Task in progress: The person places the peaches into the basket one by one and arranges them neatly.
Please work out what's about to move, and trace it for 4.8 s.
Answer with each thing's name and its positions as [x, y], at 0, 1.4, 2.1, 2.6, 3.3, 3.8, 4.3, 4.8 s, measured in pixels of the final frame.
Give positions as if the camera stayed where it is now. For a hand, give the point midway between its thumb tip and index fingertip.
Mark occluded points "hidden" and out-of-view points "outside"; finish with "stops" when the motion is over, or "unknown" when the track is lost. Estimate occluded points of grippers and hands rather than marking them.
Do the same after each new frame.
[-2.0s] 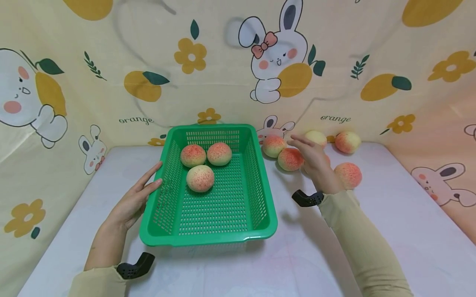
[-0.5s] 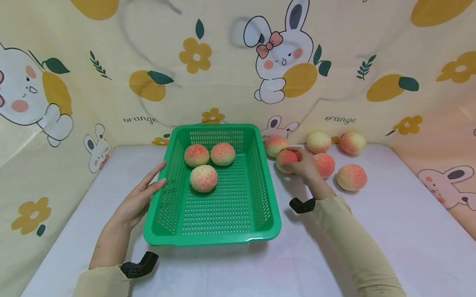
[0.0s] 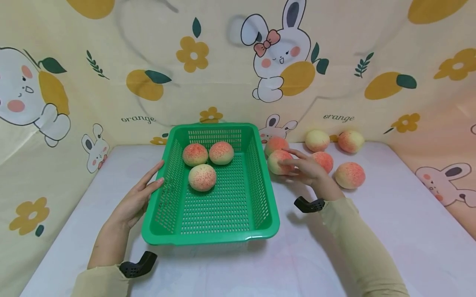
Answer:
pink and yellow peach: [280, 163] [257, 138] [235, 148] [229, 160] [225, 171] [217, 172] stops
right hand: [286, 154] [262, 129] [237, 142] [229, 154] [227, 164] [221, 161] [232, 153] [250, 143]

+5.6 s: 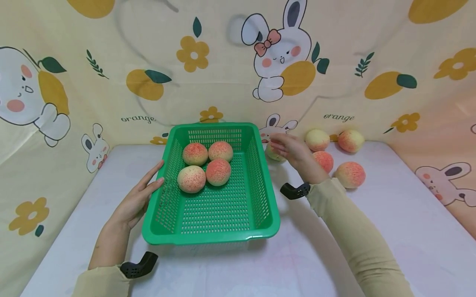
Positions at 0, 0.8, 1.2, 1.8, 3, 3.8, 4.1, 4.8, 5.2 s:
pink and yellow peach: [276, 151] [276, 151] [276, 151] [278, 148] [276, 136] [259, 129] [249, 131] [228, 145] [216, 156]
right hand: [276, 136] [286, 135] [285, 137] [283, 141] [283, 128] [267, 119] [257, 121] [234, 136] [222, 148]

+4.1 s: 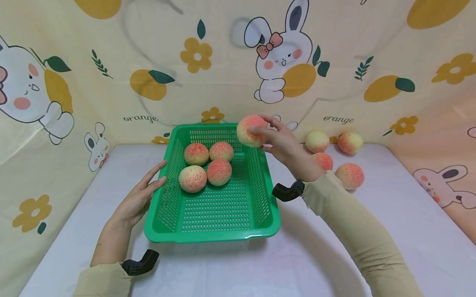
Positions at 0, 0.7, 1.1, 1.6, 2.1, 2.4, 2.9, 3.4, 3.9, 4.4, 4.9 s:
pink and yellow peach: [252, 131] [231, 145] [219, 156] [211, 172] [205, 187] [199, 195] [189, 208] [191, 206] [196, 204] stops
right hand: [259, 122] [235, 136] [223, 148] [213, 164] [205, 181] [199, 191] [195, 196] [197, 194] [207, 183] [223, 168] [243, 158]

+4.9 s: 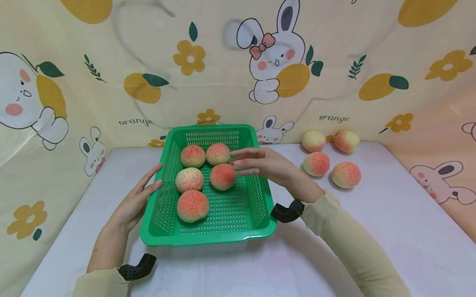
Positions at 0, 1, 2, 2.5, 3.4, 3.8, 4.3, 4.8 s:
pink and yellow peach: [316, 164] [316, 164] [316, 164] [312, 162] [294, 169] [285, 168] [279, 156] [260, 149]
right hand: [238, 159] [277, 153] [309, 152] [317, 153] [296, 161] [288, 160] [283, 147] [265, 140]

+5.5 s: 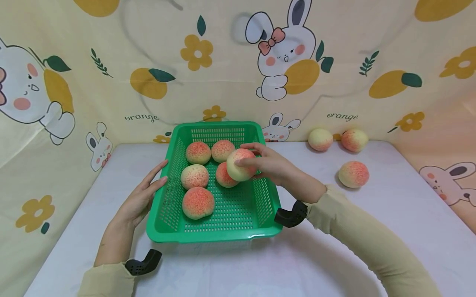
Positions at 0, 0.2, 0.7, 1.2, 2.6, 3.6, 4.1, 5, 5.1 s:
pink and yellow peach: [242, 165] [237, 170] [230, 185] [226, 195] [224, 198] stops
right hand: [243, 155] [238, 160] [227, 178] [227, 186] [245, 168] [287, 159] [306, 157] [334, 154] [338, 154]

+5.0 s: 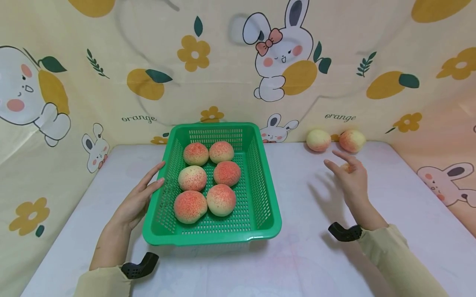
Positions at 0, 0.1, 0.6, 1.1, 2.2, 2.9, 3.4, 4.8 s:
pink and yellow peach: [348, 173] [348, 173] [348, 173] [349, 174] [310, 171] [289, 161] [268, 150] [237, 173]
right hand: [332, 155] [336, 155] [345, 157] [351, 166] [314, 163] [294, 152] [273, 142] [237, 170]

